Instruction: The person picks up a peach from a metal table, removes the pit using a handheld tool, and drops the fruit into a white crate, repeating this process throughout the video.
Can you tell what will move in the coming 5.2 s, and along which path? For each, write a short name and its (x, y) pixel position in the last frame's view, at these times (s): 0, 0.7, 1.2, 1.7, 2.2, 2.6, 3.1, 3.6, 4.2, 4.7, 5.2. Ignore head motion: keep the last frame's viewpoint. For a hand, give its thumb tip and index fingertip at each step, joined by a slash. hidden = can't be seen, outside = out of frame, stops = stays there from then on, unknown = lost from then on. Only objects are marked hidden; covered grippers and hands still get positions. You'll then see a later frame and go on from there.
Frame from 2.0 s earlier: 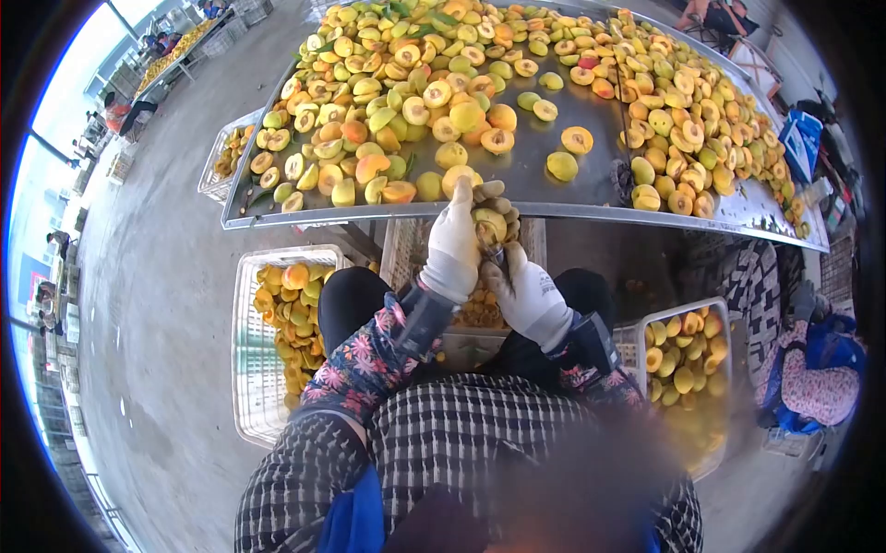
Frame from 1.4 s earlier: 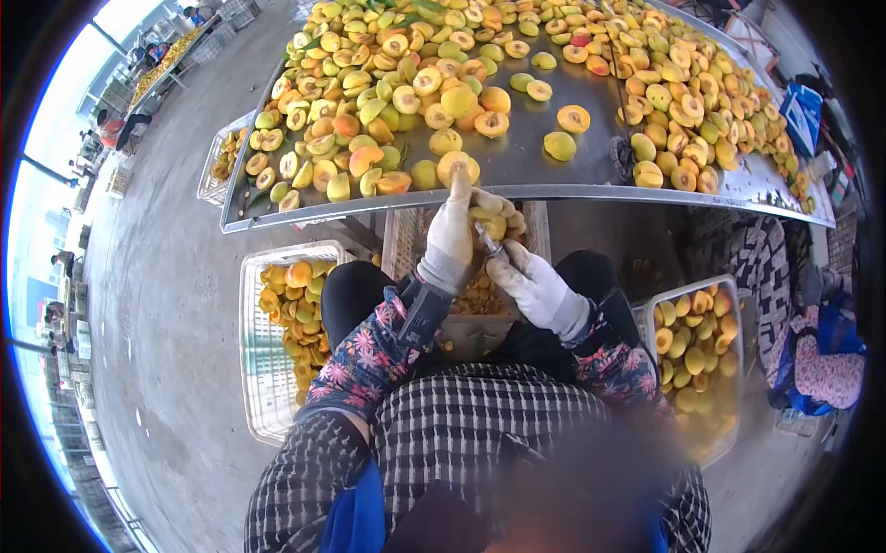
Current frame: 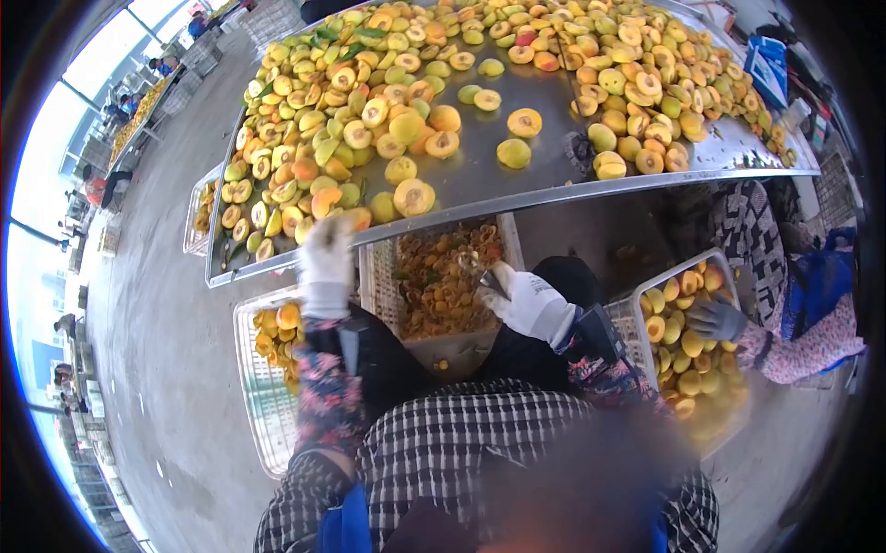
metal pitting tool: (486, 278) (502, 137) (453, 212) (441, 267) (448, 275) (455, 278) (446, 285) (454, 281) (446, 295) (450, 308) (447, 227)
yellow-green peach half: (514, 153) (486, 148) (422, 235) (421, 245) (432, 251) (435, 257) (440, 267) (340, 257) hidden hidden hidden
orange peach half: (525, 123) (525, 123) (525, 123) (525, 123) (525, 123) (525, 123) (525, 123) (525, 123) (525, 123) (446, 121) (428, 204)
left hand: (348, 222)/(341, 218) (392, 215)/(406, 206) (385, 216)/(416, 204) (379, 228)/(414, 216) (395, 228)/(436, 226) (411, 218)/(446, 238) (423, 218)/(454, 255) (306, 230)/(337, 229) (520, 119)/(506, 95) (442, 111)/(453, 105) (386, 180)/(419, 168)
right hand: (485, 294)/(495, 283) (490, 159)/(509, 152) (448, 237)/(455, 221) (434, 284)/(447, 269) (450, 299)/(447, 283) (457, 290)/(462, 274) (448, 294)/(438, 302) (456, 300)/(457, 287) (462, 312)/(447, 286) (466, 322)/(465, 311) (447, 246)/(459, 225)

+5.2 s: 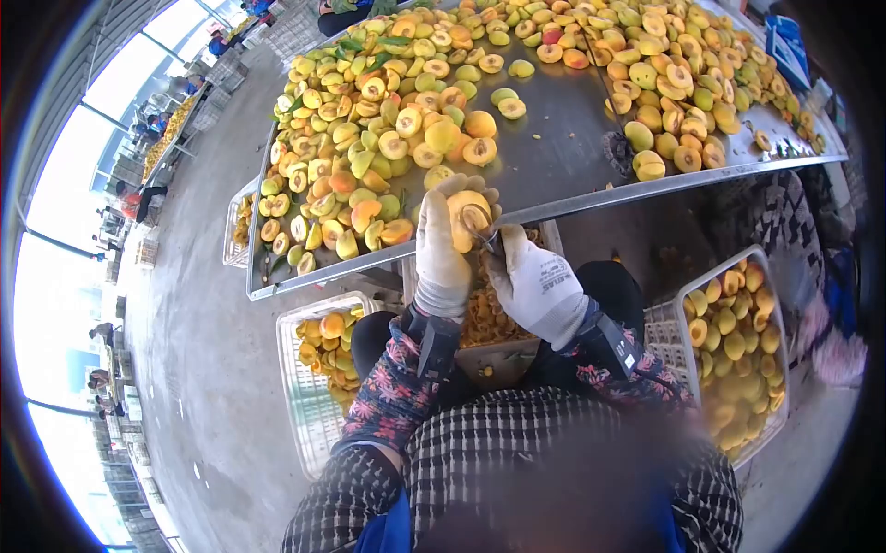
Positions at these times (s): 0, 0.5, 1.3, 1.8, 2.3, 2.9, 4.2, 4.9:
metal pitting tool: (490, 241) (491, 266) (490, 287) (494, 285) (502, 300) (518, 253) (490, 287) (516, 270)
orange peach half: (469, 218) (471, 246) (482, 266) (481, 252) (299, 309) hidden hidden hidden
large yellow peach half: (455, 206) (455, 206) (455, 206) (455, 206) (455, 206) (458, 213) (470, 266) (483, 254)
left hand: (426, 196)/(458, 181) (436, 208)/(473, 209) (467, 211)/(497, 246) (452, 209)/(483, 220) (372, 214)/(359, 203) (461, 209)/(456, 188) (420, 241)/(452, 245) (457, 232)/(481, 232)
right hand: (491, 260)/(502, 238) (497, 291)/(505, 269) (489, 303)/(484, 295) (507, 287)/(495, 305) (512, 317)/(509, 289) (510, 277)/(513, 248) (494, 311)/(504, 292) (521, 293)/(524, 275)

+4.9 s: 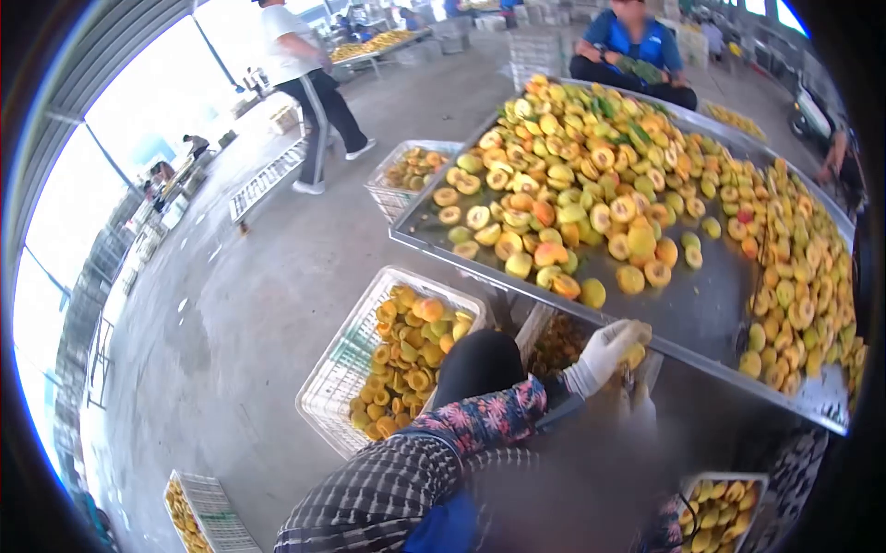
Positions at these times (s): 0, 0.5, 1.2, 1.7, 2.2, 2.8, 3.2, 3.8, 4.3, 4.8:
metal pitting tool: (627, 380) (619, 385) (614, 389) (626, 389) (626, 388) (631, 388) (629, 388) (631, 378) (605, 393) (590, 394)
large yellow peach half: (633, 354) (631, 352) (628, 373) (635, 375) (631, 364) (640, 365) (642, 365) (642, 353) (518, 277) hidden
left hand: (635, 327)/(645, 338) (633, 342)/(637, 349) (645, 344)/(635, 359) (647, 347)/(641, 365) (631, 348)/(644, 344) (640, 360)/(653, 348) (640, 360)/(656, 347) (634, 334)/(644, 322) (513, 276)/(512, 257) (611, 242)/(613, 213)
right hand: (620, 399)/(629, 387) (608, 391)/(601, 386) (608, 400)/(603, 398) (623, 396)/(615, 410) (634, 387)/(620, 406) (628, 394)/(612, 396) (625, 395)/(611, 399) (621, 390)/(613, 385) (603, 409)/(611, 393) (587, 408)/(591, 376)

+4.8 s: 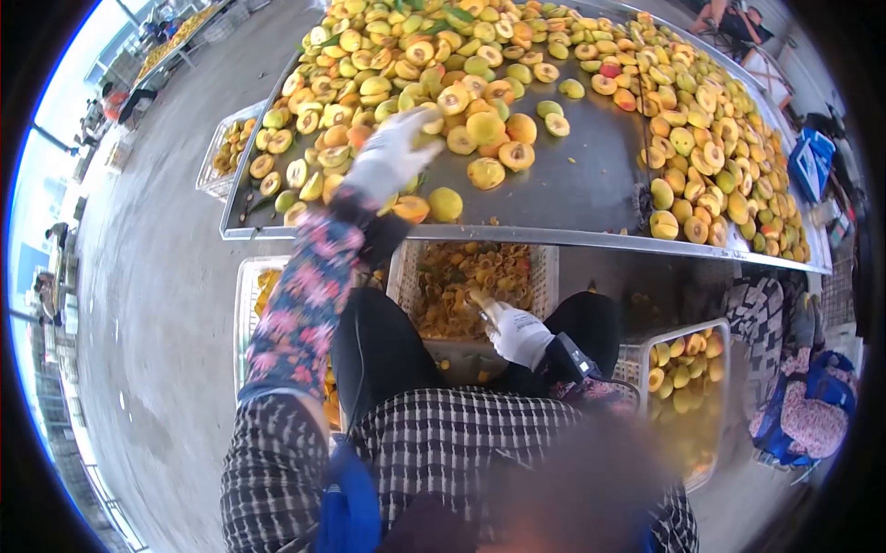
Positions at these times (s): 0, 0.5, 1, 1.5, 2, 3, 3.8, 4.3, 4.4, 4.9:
metal pitting tool: (486, 312) (513, 278) (513, 238) (503, 258) (509, 271) (518, 268) (499, 283) (508, 294) (509, 295) (498, 293)
large yellow peach half: (485, 129) (476, 145) (488, 218) (486, 233) (494, 242) (504, 248) (485, 267) (496, 268) (495, 269) (490, 263)
left hand: (437, 145)/(431, 111) (463, 117)/(490, 118) (467, 188)/(497, 174) (464, 203)/(496, 197) (472, 207)/(504, 210) (480, 215)/(508, 211) (462, 223)/(498, 242) (485, 227)/(512, 249) (490, 225)/(514, 249) (474, 218)/(505, 246)
right hand: (489, 328)/(479, 293) (512, 299)/(513, 283) (509, 264)/(523, 253) (498, 289)/(515, 266) (505, 302)/(520, 276) (521, 294)/(535, 272) (507, 311)/(514, 287) (509, 316)/(521, 297) (509, 316)/(521, 298) (494, 311)/(501, 291)

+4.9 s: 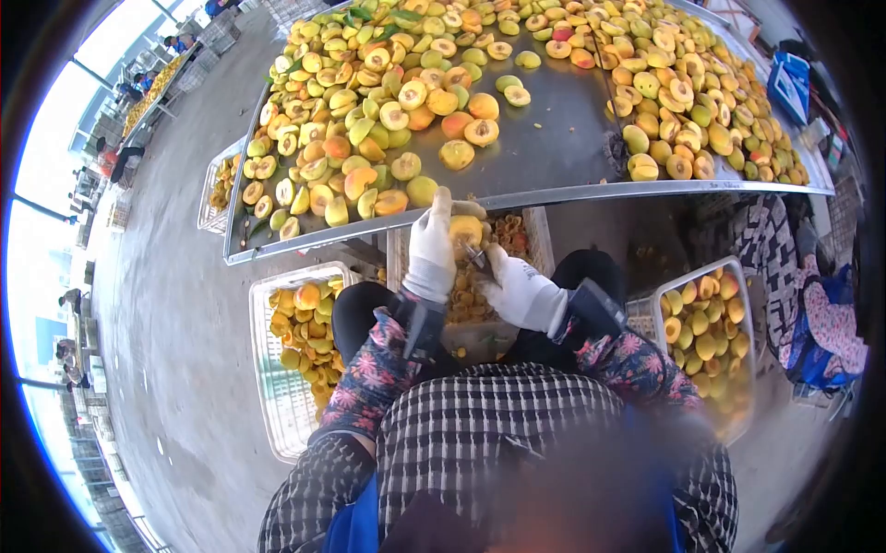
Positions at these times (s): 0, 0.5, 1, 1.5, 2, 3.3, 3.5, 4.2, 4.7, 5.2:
metal pitting tool: (478, 259) (477, 266) (495, 259) (495, 283) (511, 230) (476, 241) (482, 249) (476, 244) (478, 256) (474, 253)
yellow peach half: (457, 153) (457, 153) (457, 153) (457, 153) (453, 156) (459, 216) (459, 224) (454, 220) (458, 230) (464, 230)
left hand: (437, 190)/(475, 212) (475, 196)/(491, 236) (428, 179)/(456, 190) (442, 161)/(436, 133) (430, 149)/(453, 132) (423, 190)/(463, 186) (426, 190)/(462, 198) (419, 193)/(458, 193) (428, 194)/(464, 208) (446, 185)/(469, 203)
right hand: (476, 276)/(482, 257) (478, 284)/(474, 269) (501, 272)/(492, 281) (504, 298)/(500, 273) (513, 258)/(518, 231) (473, 262)/(472, 250) (483, 266)/(484, 237) (476, 258)/(481, 240) (478, 269)/(476, 246) (477, 260)/(467, 277)

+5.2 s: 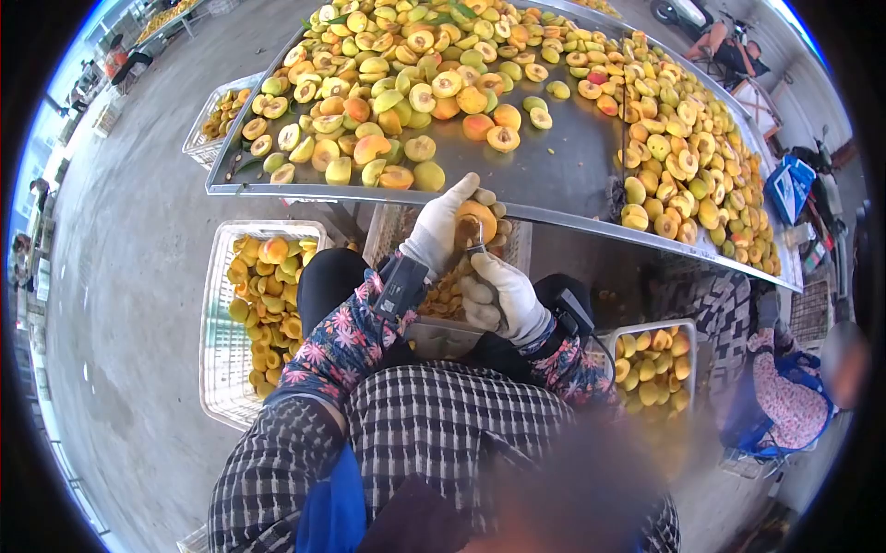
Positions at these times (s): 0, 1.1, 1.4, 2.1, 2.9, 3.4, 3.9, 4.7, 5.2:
metal pitting tool: (479, 246) (463, 278) (456, 282) (495, 212) (469, 242) (480, 242) (471, 254) (480, 248) (486, 260)
orange peach half: (503, 137) (503, 137) (492, 143) (449, 170) (464, 213) (464, 225) (470, 230) (472, 229) (407, 204)
left hand: (471, 176)/(487, 199) (390, 131)/(381, 114) (513, 133)/(503, 121) (424, 133)/(452, 133) (465, 176)/(482, 194) (449, 171)/(478, 204) (468, 180)/(483, 217) (463, 178)/(485, 208) (405, 165)/(410, 178)
right hand: (480, 253)/(467, 267) (465, 294)/(469, 277) (459, 297)/(464, 283) (491, 247)/(497, 225) (464, 267)/(479, 237) (471, 265)/(482, 249) (466, 274)/(472, 252) (476, 269)/(462, 267) (491, 279)/(479, 274)

